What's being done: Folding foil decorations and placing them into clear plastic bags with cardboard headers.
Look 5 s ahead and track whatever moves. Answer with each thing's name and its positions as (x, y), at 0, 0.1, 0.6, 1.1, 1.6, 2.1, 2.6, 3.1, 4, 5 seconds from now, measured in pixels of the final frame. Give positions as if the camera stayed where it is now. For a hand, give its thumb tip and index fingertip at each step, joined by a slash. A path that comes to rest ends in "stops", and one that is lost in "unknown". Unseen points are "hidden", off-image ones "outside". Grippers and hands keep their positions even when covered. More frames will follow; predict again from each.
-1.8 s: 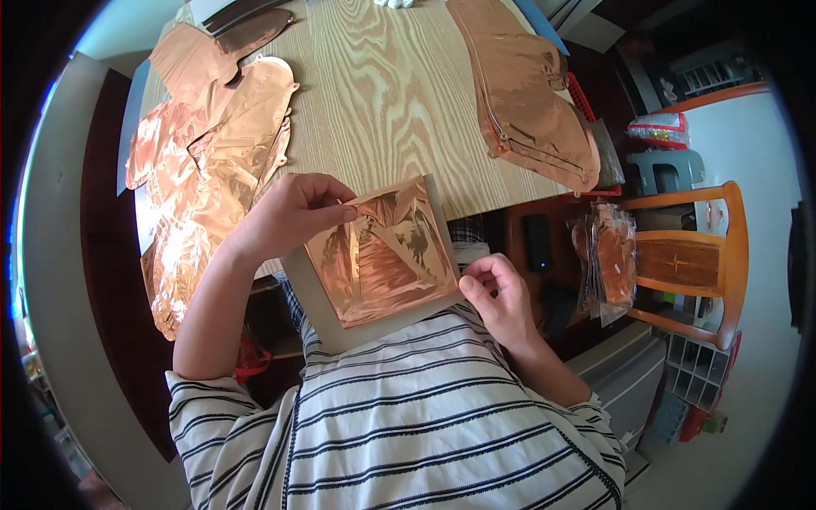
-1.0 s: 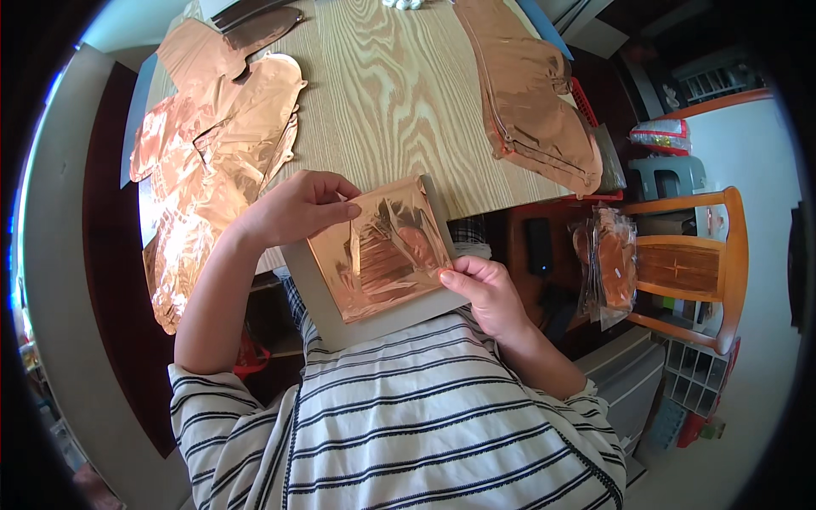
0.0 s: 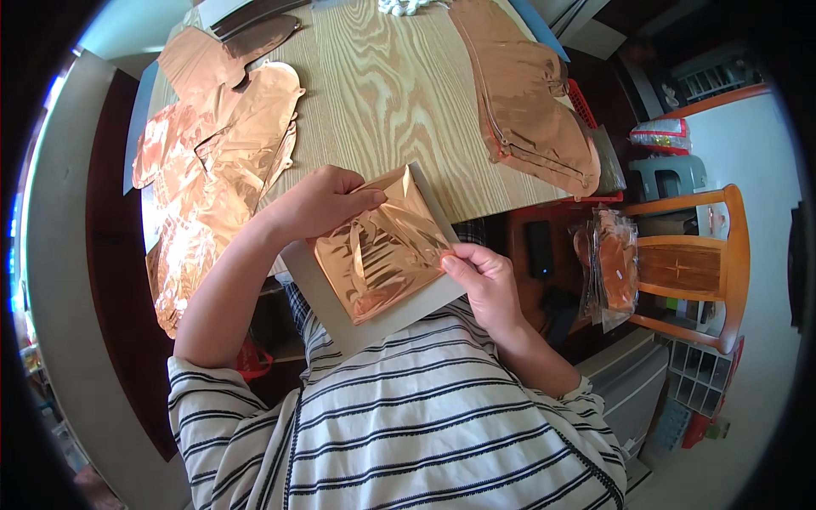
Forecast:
folded copper foil balloon: (383, 247) (385, 246) (382, 246) (418, 217) (418, 212) (408, 184) (397, 171) (415, 151) (407, 168) hidden
grey cardboard header card: (375, 265) (377, 264) (377, 261) (408, 236) (409, 230) (400, 212) (393, 206) (390, 191) stops
left hand: (384, 196)/(354, 219) (387, 194)/(358, 218) (381, 187)/(352, 217) (410, 163)/(384, 177) (378, 170)/(364, 176) (374, 148)/(350, 139) (401, 190)/(377, 143) (390, 195)/(375, 142) (400, 199)/(372, 140) (345, 206)/(312, 146)
right hand: (444, 261)/(439, 250) (449, 257)/(448, 233) (451, 260)/(443, 246) (484, 235)/(484, 216) (481, 230)/(486, 211) (465, 210)/(479, 189) (456, 202)/(470, 182) (348, 185)/(364, 130) (470, 151)/(473, 121) unknown

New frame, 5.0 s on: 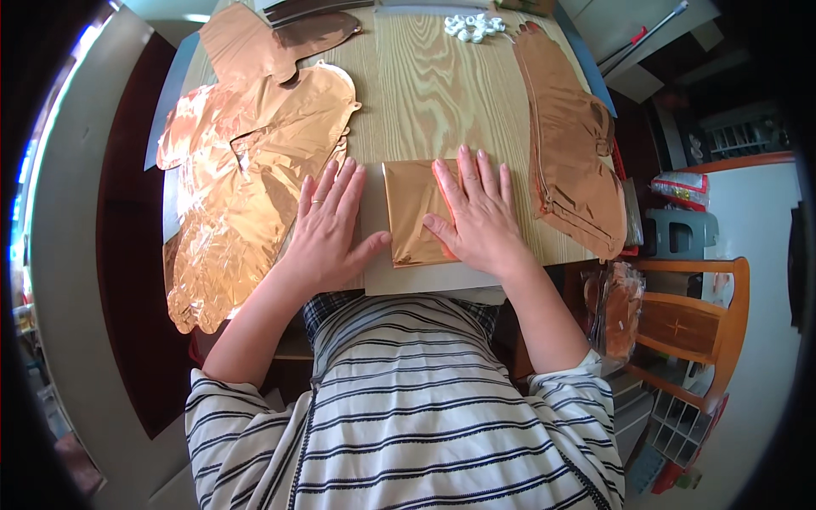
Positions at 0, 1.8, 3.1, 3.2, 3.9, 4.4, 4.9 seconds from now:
folded copper foil balloon: hidden (447, 205) (437, 206) (436, 206) (436, 206) (426, 200) (426, 193)
grey cardboard header card: (427, 236) (434, 239) (426, 167) (426, 168) (429, 182) stops
left hand: (386, 237)/(361, 168) (452, 209)/(434, 160) (449, 225)/(423, 160) (447, 224)/(420, 161) (439, 220)/(414, 157) (387, 157)/(364, 119) (376, 152)/(376, 142)

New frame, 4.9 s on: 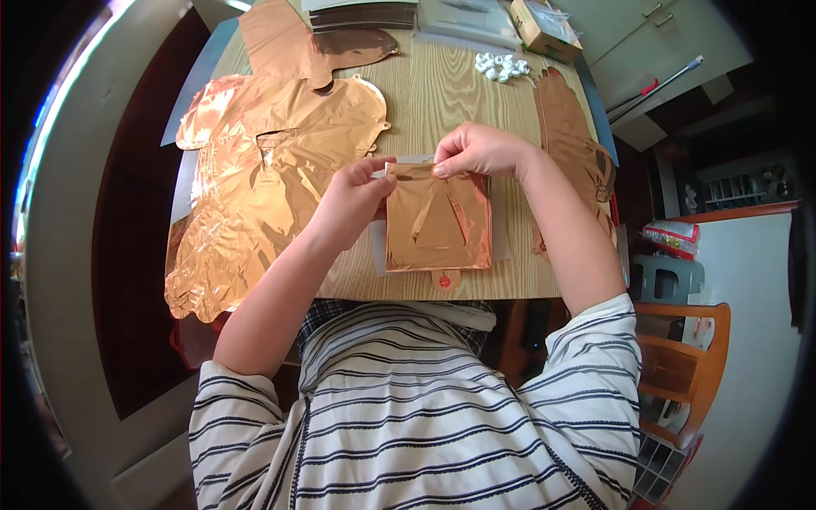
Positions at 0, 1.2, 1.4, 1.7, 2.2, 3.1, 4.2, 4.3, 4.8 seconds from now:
left hand: (400, 173)/(398, 163) (408, 166)/(403, 170) (410, 166)/(404, 169) (405, 165)/(400, 170) (433, 172)/(418, 177) (395, 172)/(385, 184) (381, 227)/(396, 182) (382, 223)/(398, 178) (461, 232)/(446, 174)
right hand: (435, 174)/(440, 173) (463, 170)/(465, 177) (448, 169)/(452, 174) (442, 172)/(448, 175) (441, 176)/(446, 176) (442, 174)/(449, 174) (457, 178)/(459, 178) stops

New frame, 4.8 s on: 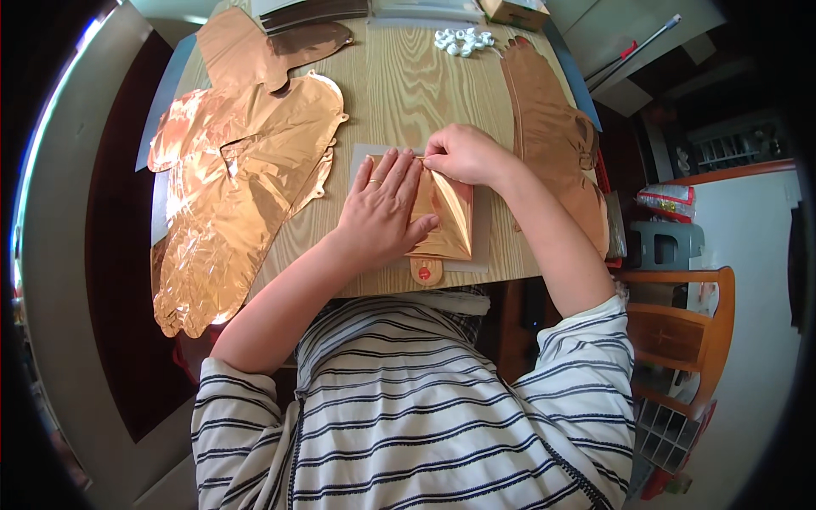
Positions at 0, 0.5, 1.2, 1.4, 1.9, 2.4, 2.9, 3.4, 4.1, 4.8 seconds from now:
left hand: (435, 217)/(413, 159) (433, 225)/(419, 165) (444, 219)/(430, 167) (448, 220)/(430, 169) (444, 221)/(432, 163) (444, 221)/(431, 164) (448, 223)/(430, 166) stops
right hand: (430, 161)/(435, 162) (447, 167)/(463, 162) (456, 264)/(474, 247) (457, 259)/(471, 245) (483, 177)/(481, 164) (481, 177)/(477, 177) (479, 171)/(483, 183) (476, 177)/(483, 186) (451, 196)/(450, 170) (478, 271)/(474, 278)

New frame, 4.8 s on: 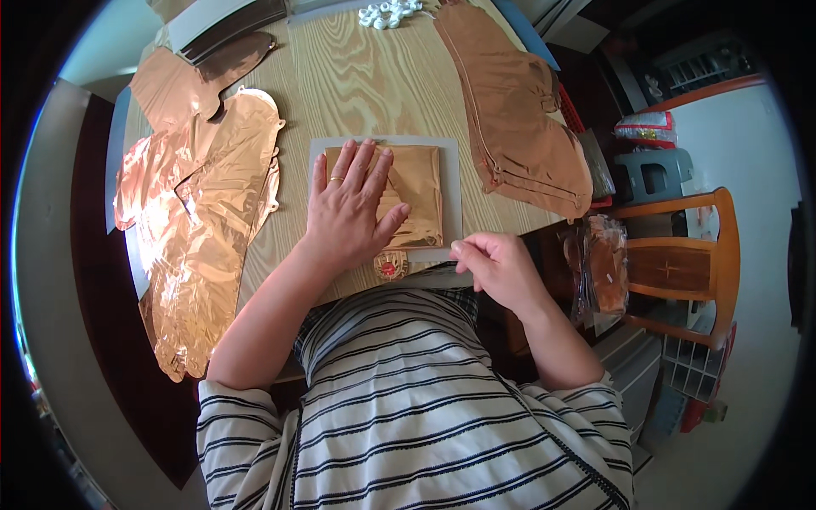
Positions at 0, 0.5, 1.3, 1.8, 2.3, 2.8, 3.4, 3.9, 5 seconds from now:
folded copper foil balloon: (395, 196) (395, 197) (396, 197) (395, 197) (393, 197) (395, 198) (394, 197) (393, 197) (376, 197)
left hand: (402, 206)/(384, 150) (405, 207)/(384, 148) (405, 214)/(388, 152) (405, 215)/(388, 151) (402, 214)/(387, 152) (402, 213)/(383, 150) (398, 204)/(383, 146) (397, 205)/(382, 149) (358, 182)/(361, 146)
right hand: (454, 243)/(453, 251) (437, 231)/(438, 252) (430, 238)/(431, 239) (433, 237)/(442, 212) (437, 248)/(434, 215) (453, 240)/(457, 228) (439, 234)/(445, 233) (434, 235)/(441, 219) (440, 211)/(438, 187)

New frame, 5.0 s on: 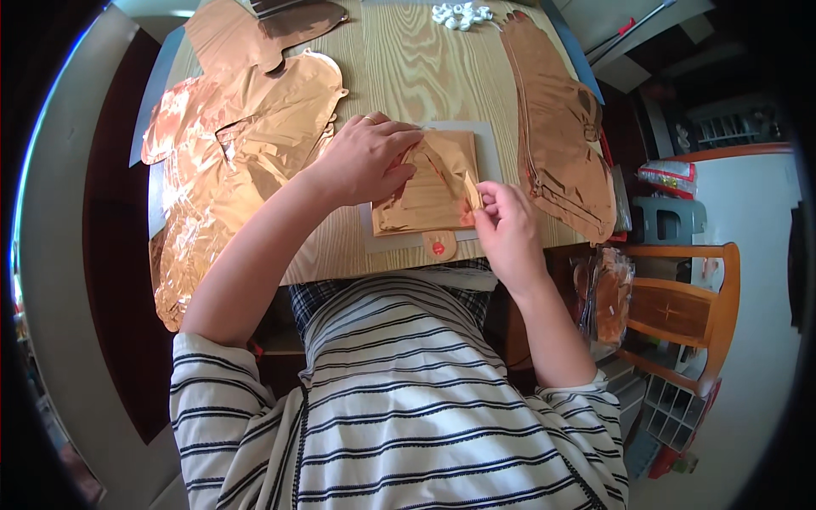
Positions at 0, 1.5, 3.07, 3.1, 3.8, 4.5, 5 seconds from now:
folded copper foil balloon: (423, 184) (412, 183) (427, 182) (427, 181) (429, 171) (436, 199) (448, 177)
small white ribbon roll: hidden hidden (466, 29) (466, 29) (473, 266) (441, 189) hidden
left hand: (409, 166)/(418, 133) (413, 201)/(391, 141) (386, 225)/(400, 200) (387, 224)/(400, 199) (385, 194)/(392, 181) (383, 177)/(392, 166) (394, 197)/(406, 186)
right hand: (480, 210)/(484, 188) (428, 181)/(446, 131) (466, 32)/(467, 29) (467, 33)/(468, 32) (487, 264)/(489, 259) (464, 255)/(460, 245) (452, 166)/(468, 158)

